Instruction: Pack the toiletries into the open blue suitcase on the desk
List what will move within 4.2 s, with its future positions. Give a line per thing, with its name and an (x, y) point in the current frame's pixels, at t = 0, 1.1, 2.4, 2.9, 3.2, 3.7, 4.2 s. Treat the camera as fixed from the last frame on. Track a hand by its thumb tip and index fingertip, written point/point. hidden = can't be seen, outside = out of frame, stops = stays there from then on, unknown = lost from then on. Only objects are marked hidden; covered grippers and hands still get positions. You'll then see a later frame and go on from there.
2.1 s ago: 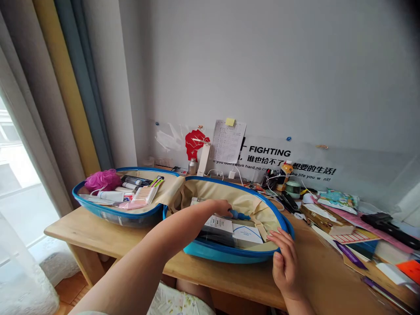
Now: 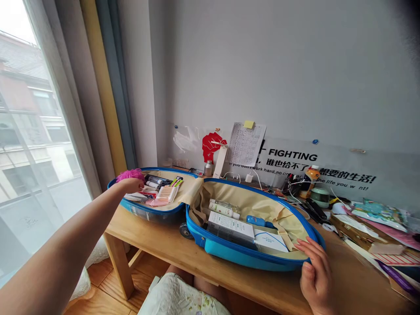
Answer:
toothpaste tube: hidden hidden (264, 196) (269, 215) (263, 216) (266, 216) (261, 214)

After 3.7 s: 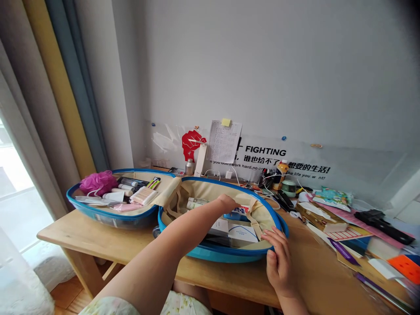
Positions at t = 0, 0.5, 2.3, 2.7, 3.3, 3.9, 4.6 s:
pack of cotton swabs: (143, 195) (143, 195) (142, 196) (144, 188) (244, 224) (244, 232) (242, 233)
left hand: (230, 213)/(240, 209) (198, 197)/(209, 198) (154, 196)/(151, 191) (156, 187)/(152, 177) (240, 237)/(247, 214) (249, 239)/(249, 218) (120, 182)/(131, 178)

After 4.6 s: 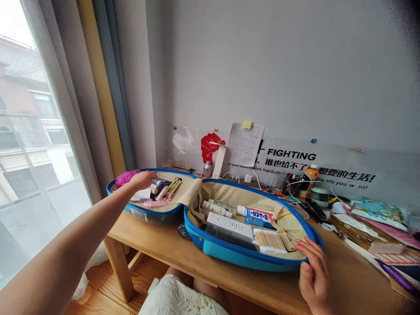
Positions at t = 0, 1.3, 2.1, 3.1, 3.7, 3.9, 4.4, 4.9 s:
small white box: (142, 194) (143, 192) (222, 210) stops
small cream tube with white cap: (150, 190) (150, 190) (150, 190) (150, 190) (150, 190) (151, 190) (163, 170) (219, 196)
left hand: (148, 180)/(156, 177) (140, 192)/(143, 190) (218, 208)/(220, 207) (182, 169)/(185, 170) (144, 192)/(151, 189) (145, 192)/(151, 189) (161, 175)/(161, 173) (219, 197)/(221, 195)

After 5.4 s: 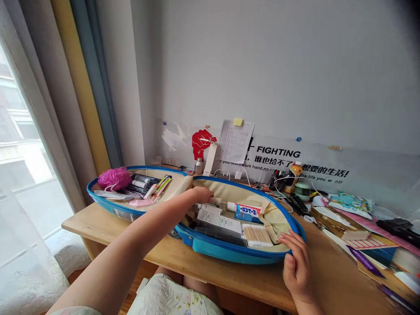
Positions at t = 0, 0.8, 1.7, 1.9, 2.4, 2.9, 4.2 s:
left hand: (209, 203)/(212, 198) (209, 203)/(209, 201) (214, 209)/(214, 209) (212, 211)/(217, 204) (215, 210)/(211, 207) (218, 207)/(213, 205) (216, 206)/(212, 202)

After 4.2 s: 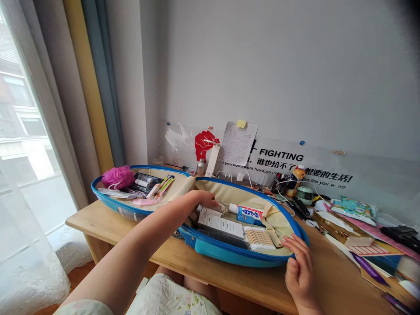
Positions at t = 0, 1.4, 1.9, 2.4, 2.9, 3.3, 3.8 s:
small peach cosmetic stick: hidden (149, 195) (166, 170) (214, 193) stops
left hand: (218, 208)/(214, 203) (162, 193)/(155, 190) (167, 176)/(162, 177) (208, 195)/(212, 190) (208, 195)/(212, 194) (195, 172)/(198, 171) (161, 188)/(152, 193)

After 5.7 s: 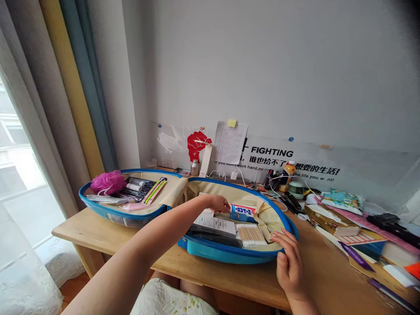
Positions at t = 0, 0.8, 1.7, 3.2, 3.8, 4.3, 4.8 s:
left hand: (228, 212)/(229, 212) (222, 217)/(220, 217) (220, 214)/(218, 213) (220, 218)/(220, 215) (223, 203)/(229, 196) (234, 206)/(232, 204) (230, 201)/(227, 194)

